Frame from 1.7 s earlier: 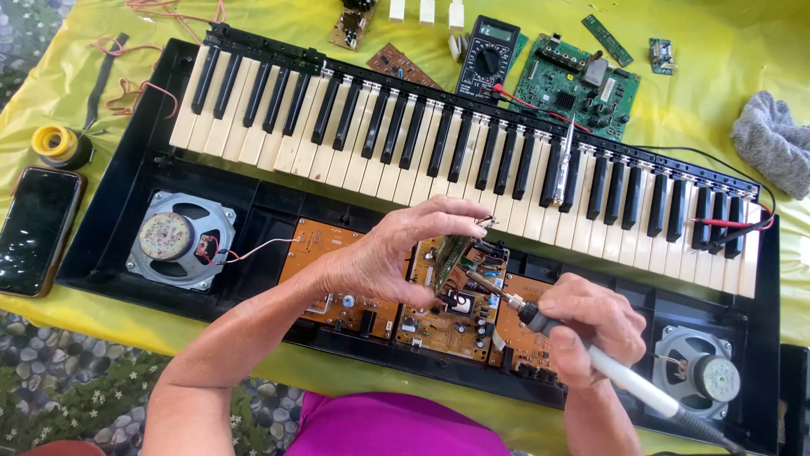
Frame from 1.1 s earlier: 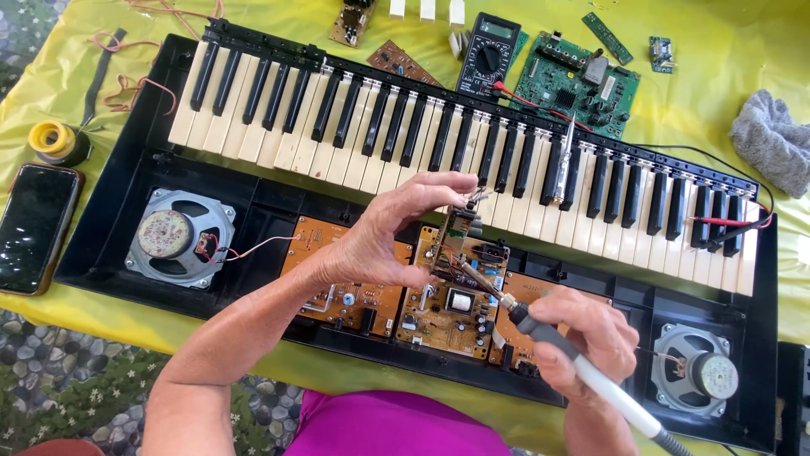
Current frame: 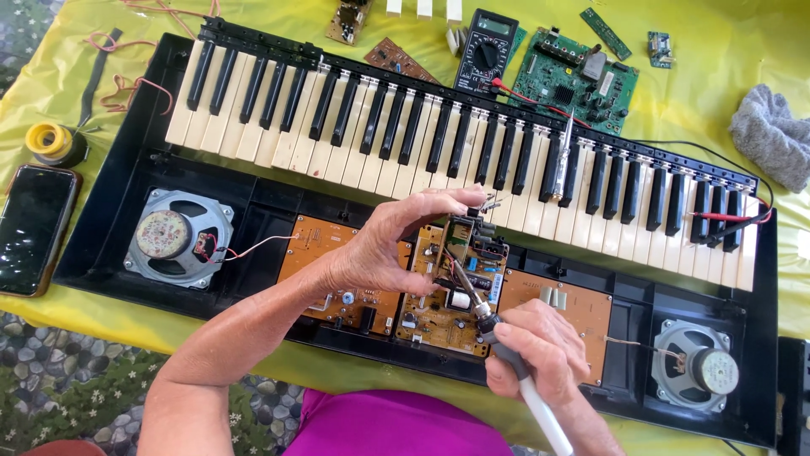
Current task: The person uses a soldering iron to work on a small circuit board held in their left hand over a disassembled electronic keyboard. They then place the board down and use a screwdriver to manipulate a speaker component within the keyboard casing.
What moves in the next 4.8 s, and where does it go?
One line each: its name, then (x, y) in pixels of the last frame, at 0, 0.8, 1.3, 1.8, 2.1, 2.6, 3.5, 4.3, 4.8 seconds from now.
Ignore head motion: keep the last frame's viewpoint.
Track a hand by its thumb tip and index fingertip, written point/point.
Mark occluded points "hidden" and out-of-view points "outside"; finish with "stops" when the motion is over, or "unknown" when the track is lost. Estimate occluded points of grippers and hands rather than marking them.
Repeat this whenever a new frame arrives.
white and grey soldering iron: (523, 377) (539, 381) (533, 381) (506, 366) (498, 364) (504, 372) (529, 308) (518, 304) (512, 312)
small brown circuit board with knobs: (459, 247) (461, 252) (454, 219) (452, 219) (452, 219) (453, 221) (462, 242) (469, 239) (473, 247)
left hand: (444, 283)/(462, 214) (450, 292)/(469, 217) (458, 241)/(456, 215) (453, 247)/(448, 199) (459, 250)/(449, 196) (457, 252)/(447, 199) (462, 266)/(480, 216) (465, 266)/(481, 217) (463, 273)/(485, 224)
right hand: (495, 363)/(505, 328) (509, 366)/(511, 333) (506, 363)/(512, 331) (473, 350)/(487, 320) (463, 343)/(481, 317) (475, 351)/(488, 324) (477, 270)/(483, 256) (475, 267)/(477, 264) (474, 268)/(474, 266)

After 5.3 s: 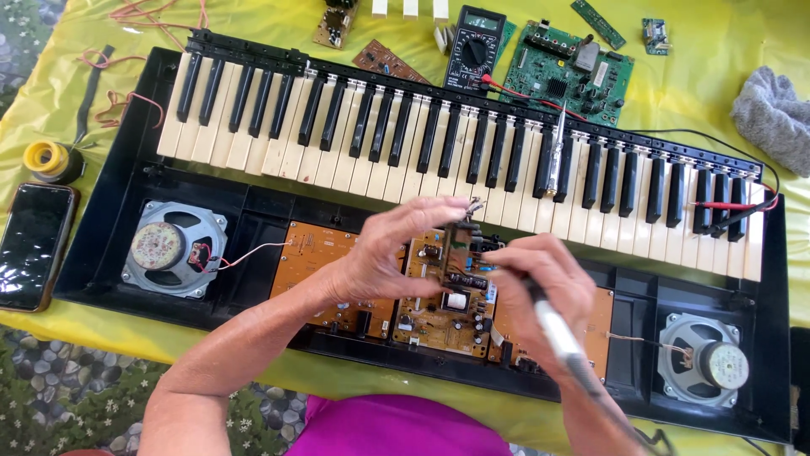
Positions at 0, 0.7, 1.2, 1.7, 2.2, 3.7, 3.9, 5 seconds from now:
white and grey soldering iron: (542, 307) (522, 296) (520, 291) (519, 284) (534, 290) (653, 325) (605, 319) (557, 344)
small brown circuit board with knobs: (458, 251) (456, 244) (455, 245) (455, 251) (453, 265) (444, 294) (436, 299) (447, 296)
left hand: (453, 282)/(463, 209) (447, 298)/(455, 207) (445, 290)/(458, 203) (440, 285)/(462, 212) (425, 255)/(455, 210) (416, 273)/(466, 238) (414, 276)/(465, 244) (425, 279)/(461, 236)
right hand: (494, 265)/(489, 257) (464, 265)/(471, 261) (469, 255)/(476, 258) (469, 247)/(475, 255) (484, 249)/(484, 254) (624, 262)/(584, 283) (533, 311)/(548, 271) (494, 325)/(521, 297)

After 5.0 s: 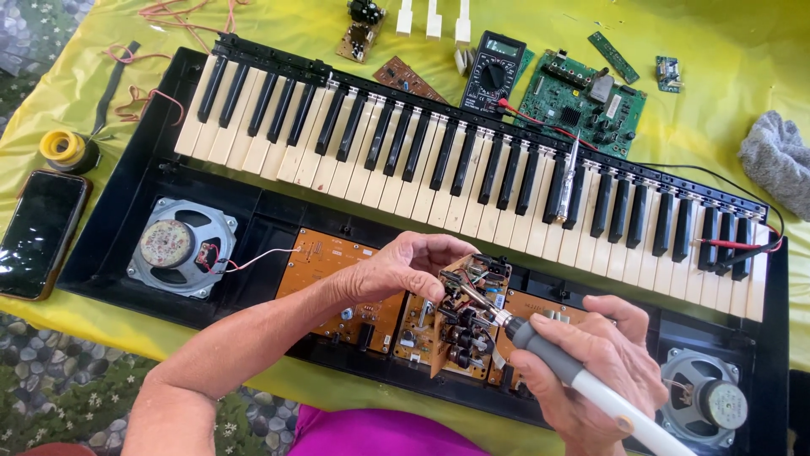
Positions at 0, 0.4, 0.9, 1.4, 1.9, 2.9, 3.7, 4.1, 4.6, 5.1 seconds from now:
white and grey soldering iron: (576, 375) (572, 370) (577, 345) (605, 357) (604, 314) (593, 331) (612, 341) (544, 353) (528, 341) (528, 332)
small brown circuit board with knobs: (459, 315) (463, 316) (465, 309) (462, 291) (461, 302) (454, 305) (427, 285) stops
left hand: (440, 297)/(476, 256) (442, 298)/(478, 258) (446, 299)/(478, 253) (443, 280)/(472, 236) (434, 288)/(479, 251) (436, 293)/(478, 253) (429, 236)/(478, 260) (433, 223)/(478, 259) stops
right hand: (513, 350)/(540, 324) (509, 344)/(537, 317) (519, 320)/(536, 303) (558, 331)/(559, 321) (560, 295)/(563, 283) (544, 303)/(554, 292) (568, 315)/(575, 301) (494, 335)/(509, 309) (477, 321)/(497, 297) (481, 313)/(496, 291)

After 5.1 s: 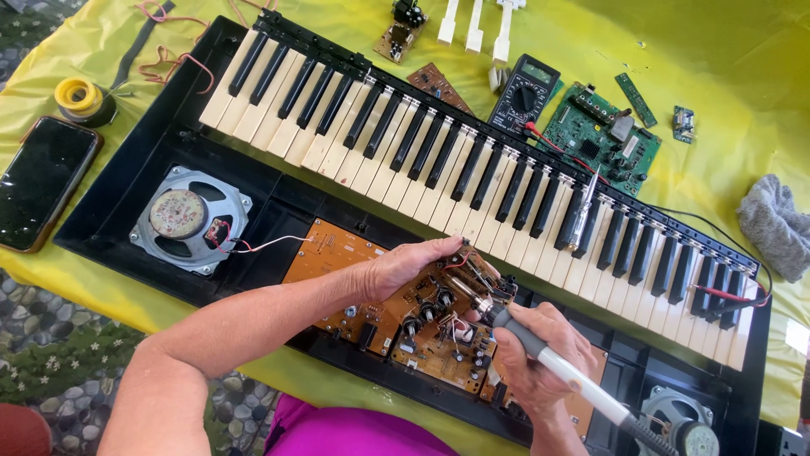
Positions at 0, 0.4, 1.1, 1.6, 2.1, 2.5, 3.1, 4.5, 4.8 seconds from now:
white and grey soldering iron: (544, 355) (544, 351) (542, 349) (568, 356) (568, 356) (565, 357) (639, 358) (590, 272) (579, 264)
small brown circuit board with knobs: (443, 296) (445, 296) (444, 292) (445, 287) (444, 283) (444, 283) (448, 256) (509, 250) (502, 243)
left hand: (464, 236)/(494, 279) (463, 237)/(496, 277) (463, 236)/(494, 275) (461, 232)/(495, 275) (459, 230)/(493, 269) (458, 227)/(493, 267) (437, 195)/(482, 220) (463, 240)/(490, 191) (459, 258)/(486, 199)
right hand: (499, 330)/(514, 310) (498, 328)/(516, 308) (502, 326)/(514, 310) (530, 332)/(533, 317) (534, 328)/(535, 321) (532, 330)/(533, 321) (609, 346)/(598, 334) (539, 265)/(554, 262) (533, 254)/(548, 249)

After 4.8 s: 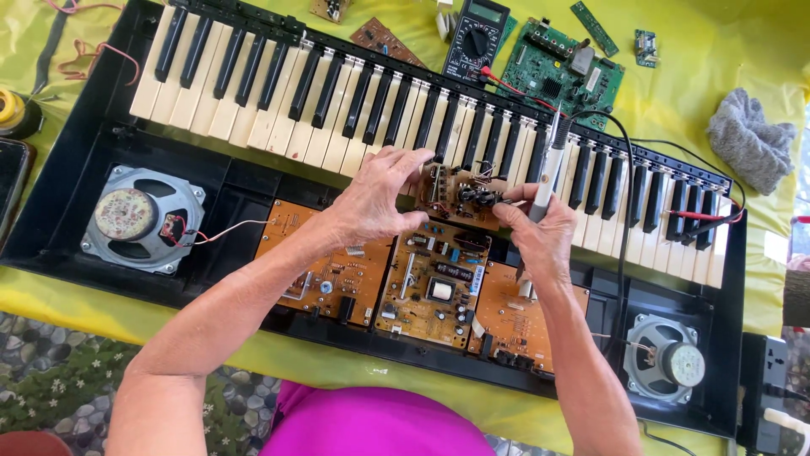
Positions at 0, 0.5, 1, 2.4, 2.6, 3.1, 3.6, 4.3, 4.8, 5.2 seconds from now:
white and grey soldering iron: (540, 205) (531, 207) (599, 221) (573, 261) (566, 264) (560, 270) (548, 263) (543, 252) (550, 260) (549, 261)
right hand: (494, 202)/(508, 195) (485, 204)/(500, 198) (583, 190)/(554, 212) (545, 219)/(540, 239) (538, 224)/(534, 241) (530, 224)/(527, 241) (524, 222)/(522, 238) (528, 218)/(520, 231) (531, 222)/(524, 232) (520, 220)/(520, 227)

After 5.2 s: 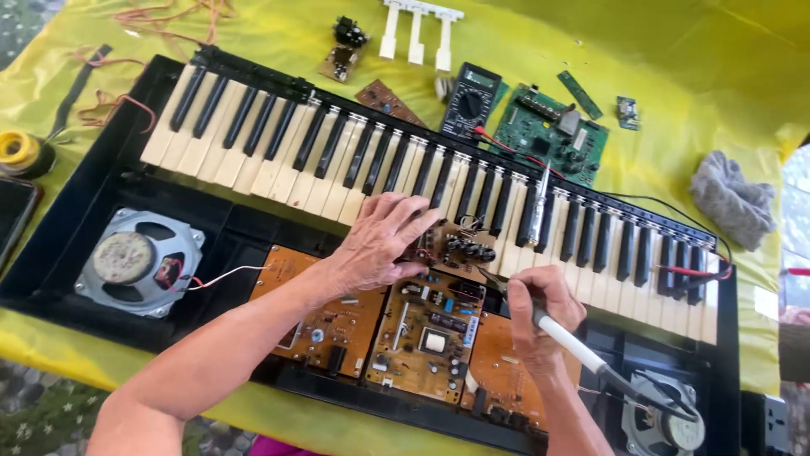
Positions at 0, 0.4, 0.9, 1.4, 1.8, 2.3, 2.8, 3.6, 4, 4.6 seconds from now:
white and grey soldering iron: (543, 320) (550, 322) (548, 323) (539, 322) (534, 322) (520, 321) (517, 323) (515, 322) (519, 320) (526, 321)
right hand: (514, 278)/(514, 284) (523, 273)/(519, 291) (520, 274)/(516, 294) (510, 276)/(509, 294) (504, 276)/(504, 294) (490, 275)/(493, 292) (486, 281)/(488, 292) (480, 282)/(484, 292) (488, 280)/(489, 291) (495, 277)/(496, 290)

